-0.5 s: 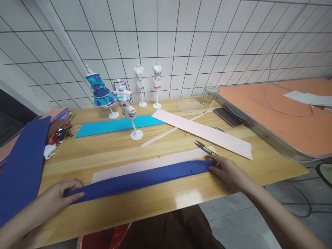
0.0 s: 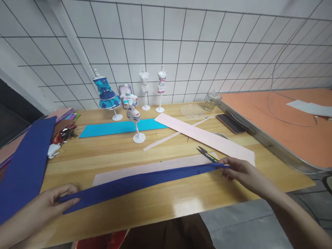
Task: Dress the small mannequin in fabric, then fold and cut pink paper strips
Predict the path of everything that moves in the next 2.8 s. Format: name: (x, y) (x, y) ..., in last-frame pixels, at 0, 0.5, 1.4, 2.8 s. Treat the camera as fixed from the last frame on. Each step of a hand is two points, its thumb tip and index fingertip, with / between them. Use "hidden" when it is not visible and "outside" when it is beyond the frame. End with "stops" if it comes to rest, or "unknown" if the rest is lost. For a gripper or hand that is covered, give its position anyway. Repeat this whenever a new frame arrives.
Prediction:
folded dark blue paper strip: (150, 180) (177, 159) (178, 133) (180, 133)
left hand: (82, 198)/(81, 199) (139, 223)/(146, 212) (183, 158)/(184, 157) (177, 159)/(176, 160)
right hand: (219, 168)/(218, 169) (220, 108)/(220, 106) (194, 144)/(192, 141) (181, 166)/(179, 169)

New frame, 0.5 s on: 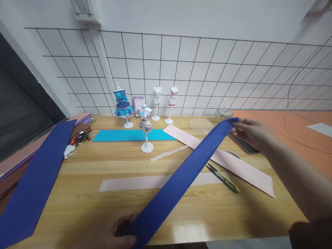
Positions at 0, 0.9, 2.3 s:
folded dark blue paper strip: (186, 174) (187, 146) (188, 147)
left hand: (144, 240)/(151, 229) (191, 173)/(192, 172) (184, 174)/(183, 175)
right hand: (231, 125)/(231, 124) (204, 160)/(201, 157) (189, 182)/(186, 185)

